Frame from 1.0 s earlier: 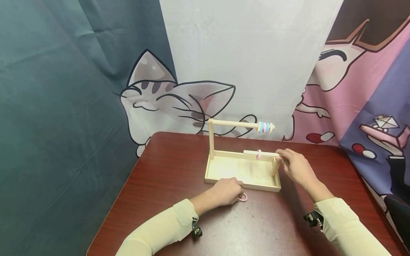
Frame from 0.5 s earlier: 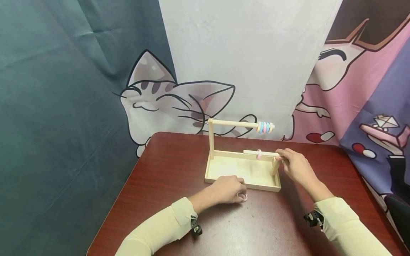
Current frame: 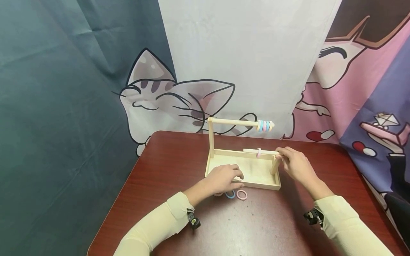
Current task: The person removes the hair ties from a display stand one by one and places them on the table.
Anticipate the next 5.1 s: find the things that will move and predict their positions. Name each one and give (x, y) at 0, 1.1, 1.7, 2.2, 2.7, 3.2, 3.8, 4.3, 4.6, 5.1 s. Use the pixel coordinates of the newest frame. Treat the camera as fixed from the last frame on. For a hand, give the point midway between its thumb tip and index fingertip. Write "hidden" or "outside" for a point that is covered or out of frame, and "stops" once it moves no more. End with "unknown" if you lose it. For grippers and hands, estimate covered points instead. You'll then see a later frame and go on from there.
pink hair tie: (259, 153) (259, 153) (259, 153) (259, 153) (259, 153) (259, 153) (255, 153) (248, 151) (244, 151) (239, 152)
left hand: (243, 184) (239, 154) (247, 151) (253, 152) (258, 153) (261, 152) (257, 153) (251, 152) (247, 152) (242, 154)

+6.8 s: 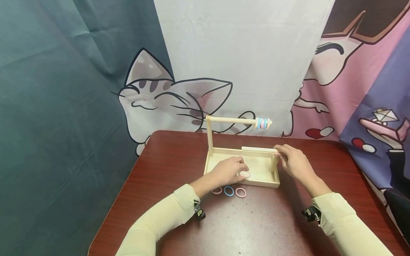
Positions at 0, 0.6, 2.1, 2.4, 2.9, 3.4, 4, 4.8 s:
pink hair tie: (244, 174) (250, 181) (253, 193) stops
left hand: (248, 176) (252, 183) (257, 194) (256, 194) (256, 194) (257, 195) (255, 185) (231, 154)

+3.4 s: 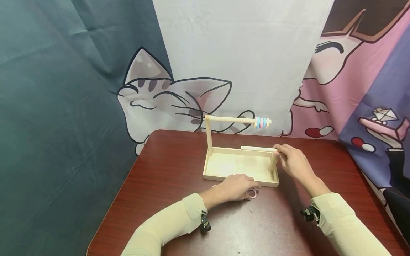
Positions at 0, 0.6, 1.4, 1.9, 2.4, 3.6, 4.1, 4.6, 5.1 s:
pale yellow hair tie: (268, 123) (268, 123) (268, 123) (268, 123) (268, 123) (268, 123) (269, 124) (275, 124) (288, 134)
left hand: (256, 195) (254, 185) (231, 153) (212, 137) (206, 120) (212, 117) stops
right hand: (275, 152) (275, 152) (275, 152) (275, 152) (275, 152) (271, 127) (266, 123) (272, 124) (286, 135)

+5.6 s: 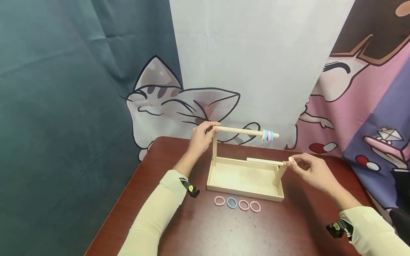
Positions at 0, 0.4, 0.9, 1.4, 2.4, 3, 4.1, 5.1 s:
pale yellow hair tie: (293, 161) (293, 170) (292, 178) (287, 187) (279, 199) (273, 206) (266, 208) (268, 209)
right hand: (290, 164) (290, 172) (289, 181) (285, 190) (276, 201) (271, 211) (264, 211) (277, 193)

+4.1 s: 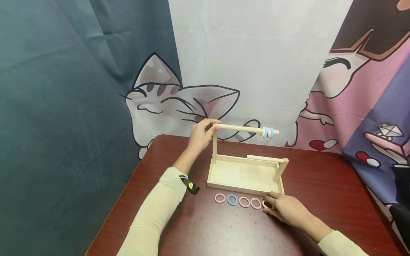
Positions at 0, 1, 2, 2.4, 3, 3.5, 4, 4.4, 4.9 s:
blue hair tie: (272, 133) (272, 133) (272, 133) (272, 133) (273, 133) (275, 133) (280, 133) (283, 135) (286, 145)
right hand: (265, 208) (278, 191) (281, 139) (273, 137) (272, 135) (275, 134) (280, 136) (283, 138) (285, 148)

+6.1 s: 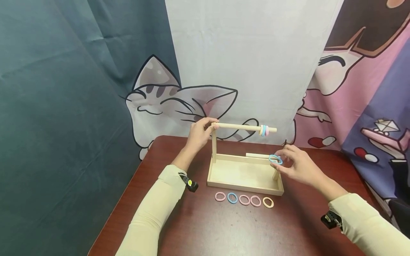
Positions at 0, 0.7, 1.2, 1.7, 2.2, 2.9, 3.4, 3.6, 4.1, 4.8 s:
blue hair tie: (275, 160) (266, 167) (262, 171) (256, 176) (246, 186) (233, 198) (225, 206) (222, 209) stops
right hand: (275, 163) (265, 170) (262, 173) (255, 179) (245, 190) (231, 201) (223, 208) (220, 211) stops

